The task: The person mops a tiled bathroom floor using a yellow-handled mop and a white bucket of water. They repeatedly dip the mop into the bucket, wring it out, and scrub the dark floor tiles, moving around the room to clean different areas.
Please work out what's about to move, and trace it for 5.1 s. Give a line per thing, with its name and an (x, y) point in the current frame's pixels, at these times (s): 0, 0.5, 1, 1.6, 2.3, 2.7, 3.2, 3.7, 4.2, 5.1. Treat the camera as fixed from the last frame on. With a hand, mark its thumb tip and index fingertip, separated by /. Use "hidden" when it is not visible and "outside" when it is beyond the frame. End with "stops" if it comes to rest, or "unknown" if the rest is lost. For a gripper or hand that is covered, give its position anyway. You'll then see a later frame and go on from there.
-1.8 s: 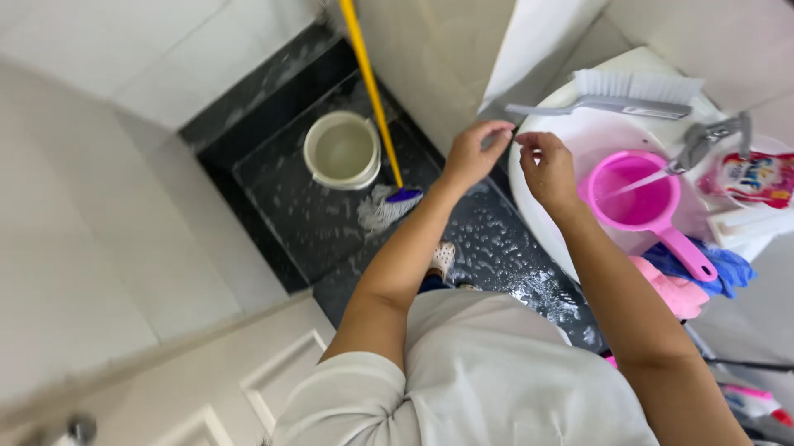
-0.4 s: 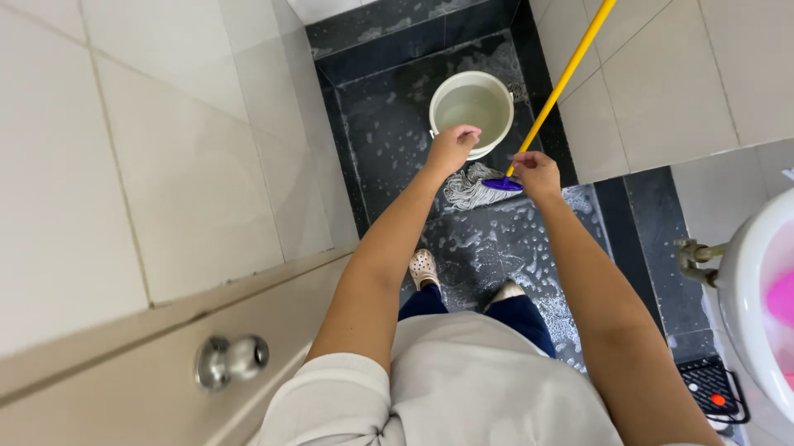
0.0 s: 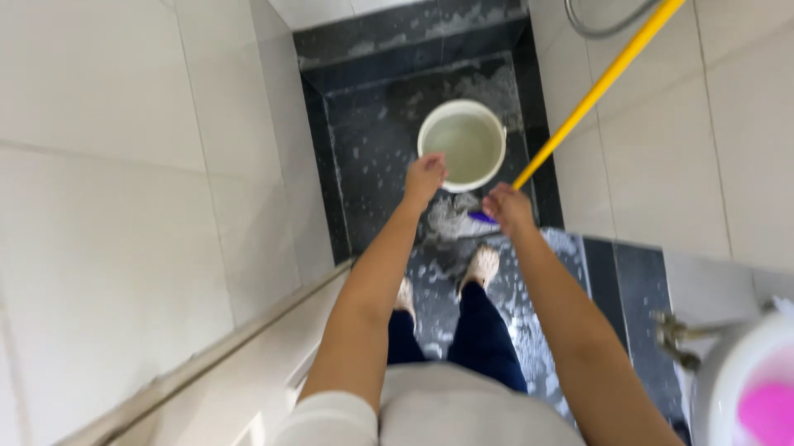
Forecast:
white plastic bucket: (462, 146) (462, 146) (478, 150) (435, 152) (383, 157) stops
yellow-handled string mop: (577, 118) (577, 118) (577, 118) (577, 118) (577, 118) (595, 112) (588, 134) (560, 255) (455, 306) outside
left hand: (442, 161)/(445, 157) (444, 152)/(436, 146) (445, 137)/(442, 140) (385, 158)/(391, 164) (403, 185)/(407, 184) (496, 125)/(497, 118) (615, 112)/(606, 84) (582, 218)/(578, 205) (480, 330)/(482, 327) outside
right hand: (495, 192)/(499, 184) (489, 180)/(488, 180) (492, 192)/(495, 189) (464, 175)/(473, 173) (497, 165)/(497, 160) (594, 100)/(622, 90) (568, 137)/(574, 131) (543, 217)/(539, 202) (488, 286)/(471, 286) (541, 387)/(534, 393)

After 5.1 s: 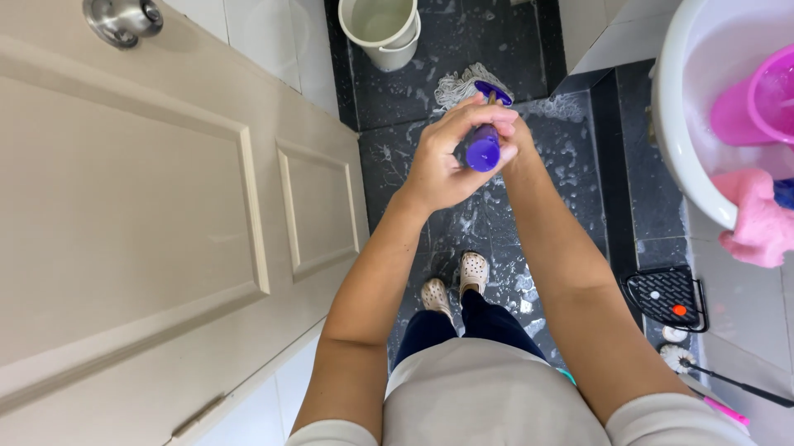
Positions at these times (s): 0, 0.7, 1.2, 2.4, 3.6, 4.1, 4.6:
yellow-handled string mop: (488, 124) (457, 174) (482, 89) (442, 108) (452, 128) (463, 120) (503, 31)
left hand: (515, 147)/(509, 117) (419, 281)/(418, 290) (474, 174)/(478, 177) (428, 208)/(420, 197) (427, 226)/(422, 203) (442, 216)/(434, 198) (514, 90)/(499, 83)
right hand: (488, 102)/(480, 108) (452, 164)/(450, 174) (469, 103)/(472, 113) (427, 184)/(426, 190) (435, 193)/(429, 197) (444, 194)/(438, 196) (514, 91)/(504, 102)

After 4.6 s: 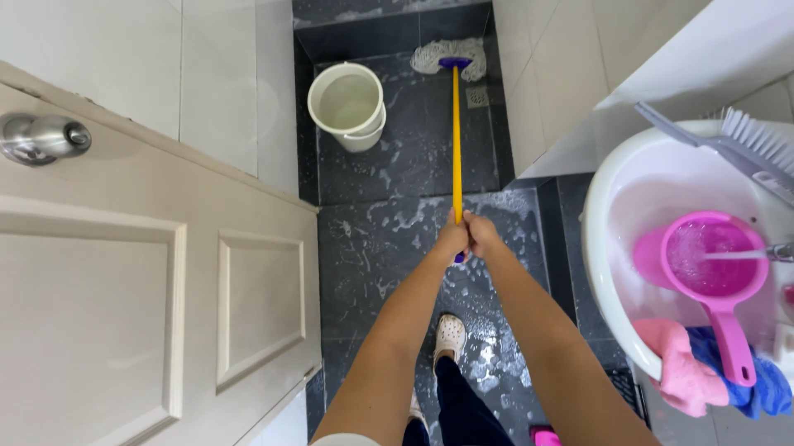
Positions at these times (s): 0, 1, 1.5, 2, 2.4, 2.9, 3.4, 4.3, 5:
yellow-handled string mop: (457, 155) (429, 189) (436, 273) (441, 298) (427, 349) (418, 406) (418, 353) (421, 195) (416, 112)
left hand: (464, 219)/(450, 208) (429, 283)/(412, 248) (438, 376)/(432, 335) (411, 407)/(409, 408) outside outside outside (441, 266)/(430, 276) (422, 151)/(417, 159)
right hand: (465, 214)/(455, 221) (440, 262)/(439, 252) (431, 316)/(417, 321) (423, 314)/(414, 317) (411, 356)/(401, 366) (404, 387)/(412, 356) (402, 320)/(416, 312) (423, 203)/(415, 204) (410, 145)/(408, 128)

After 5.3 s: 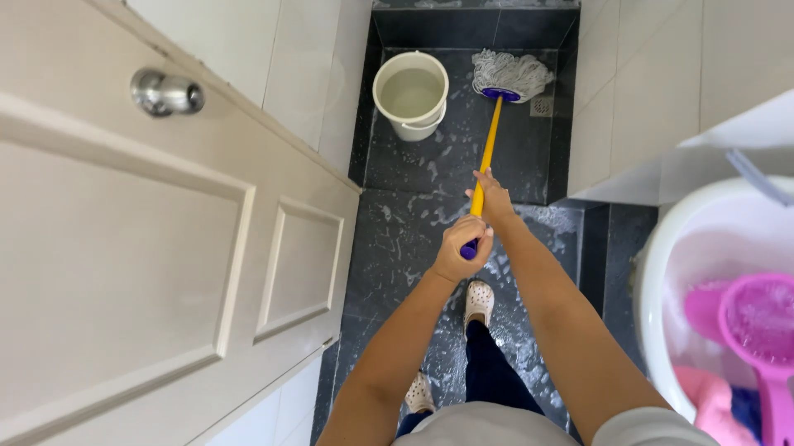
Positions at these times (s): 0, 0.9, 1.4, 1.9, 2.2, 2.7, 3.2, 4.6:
yellow-handled string mop: (486, 164) (315, 345) (326, 316) (402, 331) (502, 366) (581, 280) (729, 211) (687, 205)
left hand: (490, 231)/(480, 241) outside (311, 428)/(307, 441) outside outside (753, 375)/(733, 340) (775, 230)/outside (750, 211)/(749, 194)
right hand: (467, 193)/(475, 171) (316, 331)/(326, 315) (331, 320)/(330, 304) (395, 333)/(403, 320) (482, 353)/(491, 343) (574, 256)/(583, 231) (686, 215)/(697, 208) (740, 254)/(767, 241)

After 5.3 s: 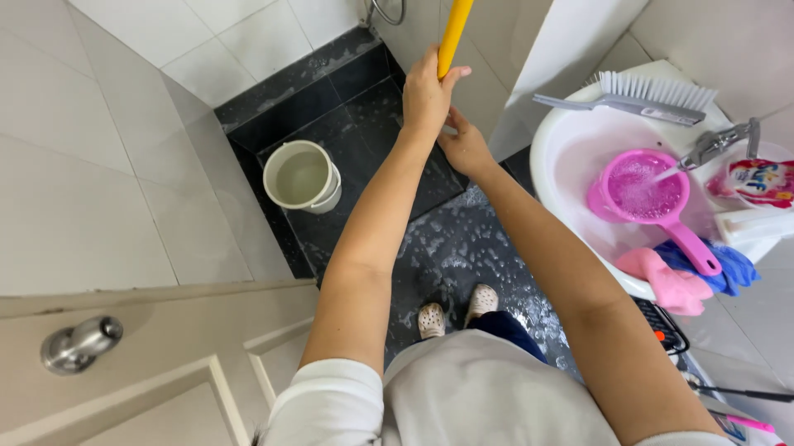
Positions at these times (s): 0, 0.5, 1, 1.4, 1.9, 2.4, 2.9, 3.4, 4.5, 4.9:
yellow-handled string mop: (437, 93) (448, 40) (467, 57) (486, 55) outside (465, 10) (461, 63) (461, 63) (461, 63) (524, 90)
chrome sink faucet lever: (751, 134) (751, 134) (751, 134) (751, 134) (751, 134) (751, 134) (751, 134) (734, 149) (717, 158) (717, 158)
left hand: (465, 71)/(444, 57) (456, 15)/(448, 0) (475, 42)/(463, 9) (491, 42)/(482, 8) outside (462, 5)/outside (495, 56)/(487, 34) (628, 174)/(638, 176) (587, 105)/(589, 105) (517, 83)/(512, 72)
right hand: (438, 135)/(443, 105) (426, 79)/(429, 73) (473, 97)/(477, 80) (518, 111)/(524, 101) (455, 64)/(459, 49) (466, 74)/(475, 62) (528, 101)/(532, 93) (719, 170)/(732, 156) (596, 137)/(601, 125) (554, 63)/(567, 58)

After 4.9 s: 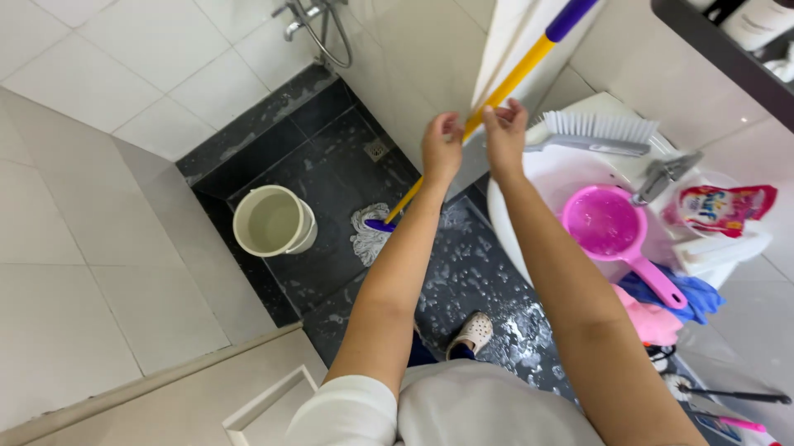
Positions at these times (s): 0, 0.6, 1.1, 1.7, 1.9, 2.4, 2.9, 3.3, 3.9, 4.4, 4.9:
yellow-handled string mop: (471, 125) (386, 148) (325, 189) (382, 272) (387, 288) (403, 351) (414, 357) (396, 296) (401, 329) (389, 376) (396, 392)
left hand: (461, 124)/(455, 114) (385, 148)/(382, 133) (329, 176)/(325, 164) (395, 299)/(390, 293) (396, 338)/(398, 317) (408, 409)/(404, 393) outside/(422, 423) (410, 329)/(409, 323) (430, 424)/(408, 403) outside outside
right hand: (493, 104)/(507, 96) (368, 134)/(375, 127) (323, 177)/(315, 170) (376, 265)/(367, 270) (373, 276)/(366, 283) (390, 335)/(383, 348) (416, 358)/(414, 373) (416, 313)/(406, 323) (410, 358)/(407, 369) (392, 399)/(389, 402) (397, 422)/(394, 420)

